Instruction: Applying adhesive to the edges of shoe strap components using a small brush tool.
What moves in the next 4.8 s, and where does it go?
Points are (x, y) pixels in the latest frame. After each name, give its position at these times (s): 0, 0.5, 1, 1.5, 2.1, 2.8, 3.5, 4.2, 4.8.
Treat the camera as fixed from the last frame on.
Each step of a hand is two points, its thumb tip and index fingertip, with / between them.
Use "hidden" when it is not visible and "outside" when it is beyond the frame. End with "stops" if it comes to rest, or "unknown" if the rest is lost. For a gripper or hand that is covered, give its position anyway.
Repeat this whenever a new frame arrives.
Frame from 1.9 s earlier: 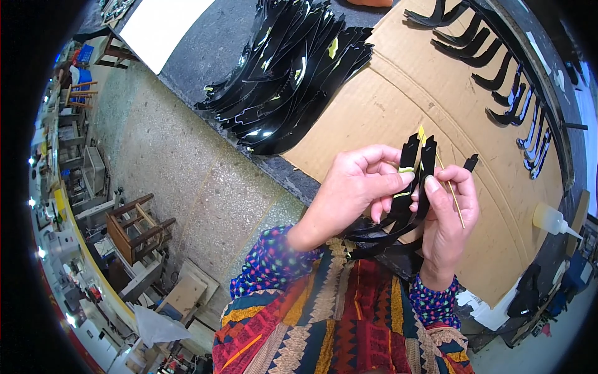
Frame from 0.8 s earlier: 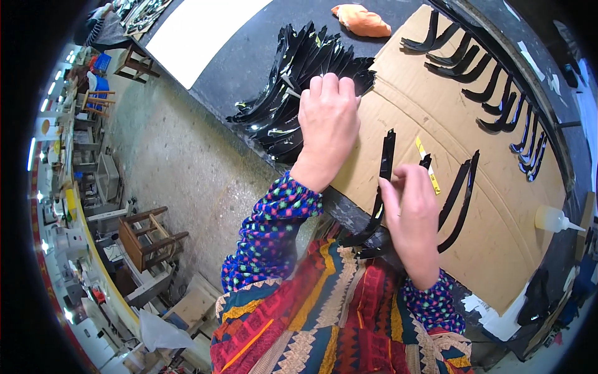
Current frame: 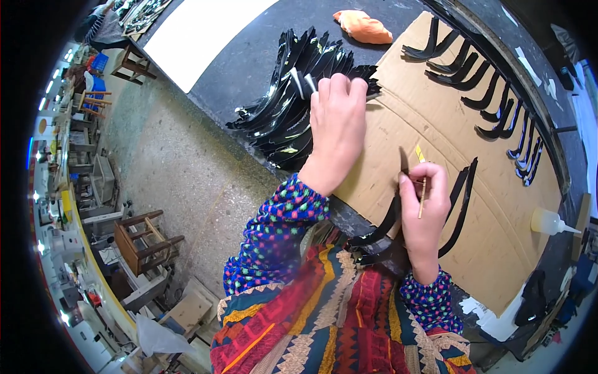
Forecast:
thin brass-colored stick tool: (422, 197) (451, 191) (444, 186) (442, 186) (439, 185) (438, 184) (452, 185) (463, 188) (453, 186)
curved glossy black shoe strap: (400, 199) (419, 188) (417, 191) (415, 193) (411, 193) (410, 193) (407, 214) (412, 214) (406, 219)
curved glossy black shoe strap: (371, 90) (384, 173) (385, 188) (387, 191) (389, 193) (390, 194) (406, 177) stops
left hand: (358, 101)/(356, 94) (396, 148)/(393, 130) (399, 160)/(401, 144) (401, 163)/(398, 145) (398, 160)/(396, 142) (401, 163)/(400, 145) (416, 194)/(420, 179) (419, 207)/(426, 196) (416, 208)/(419, 196)
right hand: (403, 178)/(413, 173) (423, 174)/(440, 165) (423, 178)/(435, 165) (422, 179)/(430, 167) (418, 177)/(426, 167) (417, 177)/(426, 167) (427, 179)/(444, 167) (460, 171)/(457, 170) (424, 176)/(449, 174)

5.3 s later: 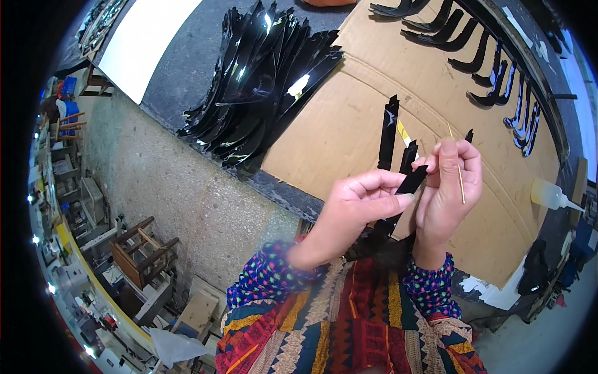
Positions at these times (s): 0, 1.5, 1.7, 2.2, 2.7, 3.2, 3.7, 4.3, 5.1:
thin brass-colored stick tool: (459, 165) (462, 175) (486, 201) (460, 191) (468, 186) (467, 181) (462, 198) (464, 180) (469, 185)
curved glossy black shoe strap: (394, 211) (340, 168) (340, 168) (340, 168) (340, 168) (340, 168) (340, 168) (340, 168) (338, 133)
left hand: (404, 200)/(408, 187) (354, 131)/(336, 93) (368, 160)/(367, 129) (391, 184)/(400, 166) (402, 180)/(407, 166) (324, 235)/(328, 231) (295, 221)/(298, 219) (275, 185)/(278, 181) (347, 175)/(350, 144)
right hand: (444, 145)/(451, 148) (448, 168)/(454, 160) (470, 190)/(479, 185) (443, 182)/(458, 173) (456, 176)/(466, 171) (458, 170)/(464, 166) (445, 196)/(457, 189) (456, 173)/(461, 167) (460, 178)/(464, 173)

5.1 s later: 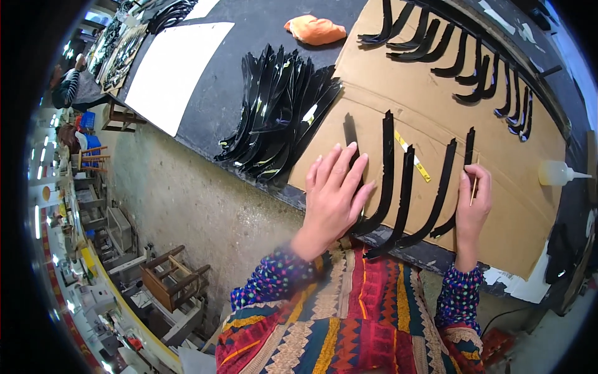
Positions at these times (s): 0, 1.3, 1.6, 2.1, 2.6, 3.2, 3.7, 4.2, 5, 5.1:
thin brass-colored stick tool: (476, 180) (478, 178) (479, 178) (479, 177) (479, 178) (478, 176) (479, 176) (475, 177) (436, 178) (438, 180)
yellow and white measuring strip: (412, 156) (412, 156) (412, 156) (412, 156) (412, 156) (412, 156) (412, 156) (412, 156) (420, 149) (422, 149)
curved glossy black shoe strap: (353, 150) (360, 151) (361, 151) (361, 150) hidden hidden (360, 151) (359, 148) (369, 180) (369, 178)
right hand: (466, 175)/(469, 170) (470, 174)/(472, 168) (470, 173)/(472, 168) (469, 173)/(471, 168) (470, 173)/(472, 168) (469, 172)/(472, 167) (469, 172)/(471, 167) (461, 175)/(464, 168) (426, 176)/(430, 168) (425, 176)/(430, 167)

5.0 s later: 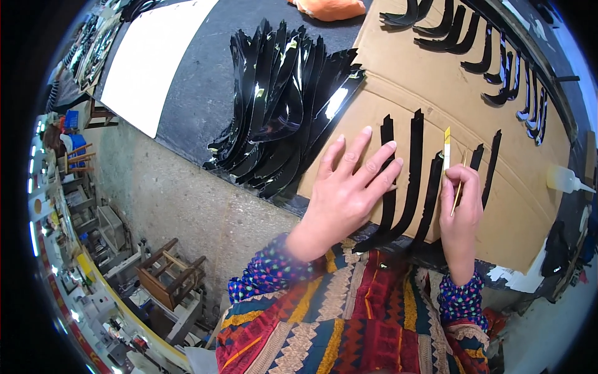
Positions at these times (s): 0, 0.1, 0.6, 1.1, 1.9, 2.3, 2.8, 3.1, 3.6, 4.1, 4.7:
thin brass-colored stick tool: (459, 185) (460, 187) (467, 163) (456, 164) (416, 171) (414, 172) stops
yellow and white measuring strip: (447, 154) (449, 155) (442, 150) (417, 148) (383, 152) stops
curved glossy black shoe strap: (389, 187) (390, 185) (398, 184) (394, 183) (389, 175) (388, 148) stops
left hand: (383, 187)/(397, 161) (390, 189)/(394, 158) (394, 186)/(403, 157) (384, 195)/(386, 162) (369, 184)/(373, 159) (369, 183)/(376, 163) (373, 182)/(380, 156) (373, 181)/(379, 154) (374, 180)/(381, 153) (375, 183)/(383, 156) (375, 183)/(386, 158)
right hand: (448, 181)/(453, 174) (446, 181)/(453, 173) (454, 160)/(460, 154) (431, 169)/(439, 159) (398, 172)/(403, 162) (395, 176)/(399, 164) stops

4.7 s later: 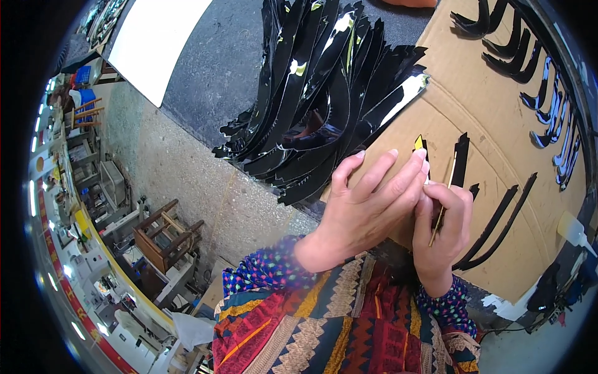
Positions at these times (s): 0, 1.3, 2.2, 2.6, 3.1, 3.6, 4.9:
thin brass-colored stick tool: (444, 200) (444, 202) (452, 199) (480, 183) (468, 175) (466, 178) (447, 204)
yellow and white measuring strip: (424, 167) (425, 168) (428, 175) (430, 181) (430, 182) (432, 183) (426, 164)
left hand: (402, 195)/(420, 172) (404, 190)/(421, 168) (405, 193)/(417, 174) (408, 196)/(420, 173) (411, 195)/(420, 176) (411, 195)/(421, 175) (403, 188)/(411, 156)
right hand: (425, 194)/(430, 186) (426, 195)/(433, 185) (440, 196)/(443, 182) (479, 178)/(462, 159) (453, 166)/(444, 160) (450, 167)/(444, 162) (431, 185)/(443, 180)

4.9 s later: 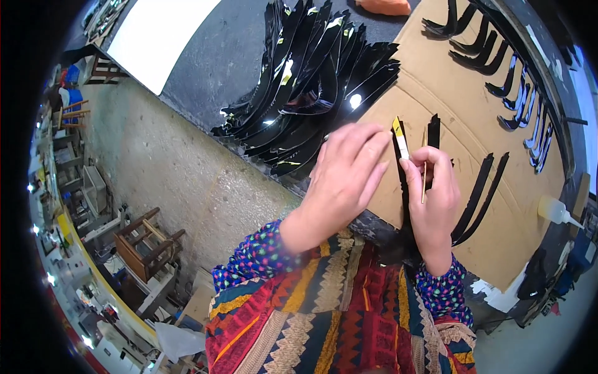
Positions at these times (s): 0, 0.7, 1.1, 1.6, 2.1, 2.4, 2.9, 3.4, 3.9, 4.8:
thin brass-colored stick tool: (424, 180) (484, 191) (477, 183) (475, 181) stops
yellow and white measuring strip: (402, 145) (472, 157) (462, 155) stops
curved glossy black shoe strap: (406, 190) (403, 189) (424, 183) (428, 177) (428, 176) (428, 174) (425, 159) (422, 164) stops
curved glossy black shoe strap: hidden hidden hidden hidden hidden hidden hidden hidden (377, 76) (388, 87)
left hand: (383, 166)/(388, 135) (401, 140)/(392, 124) (426, 155)/(407, 113) (433, 161)/(421, 118) (434, 157)/(423, 118) (434, 144)/(418, 111) (421, 119)/(403, 96) (418, 127)/(415, 108) (372, 95)/(362, 77) (382, 87)/(378, 80)
right hand: (408, 164)/(419, 158) (470, 176)/(478, 172) (469, 172)/(474, 166) (466, 174)/(470, 168) stops

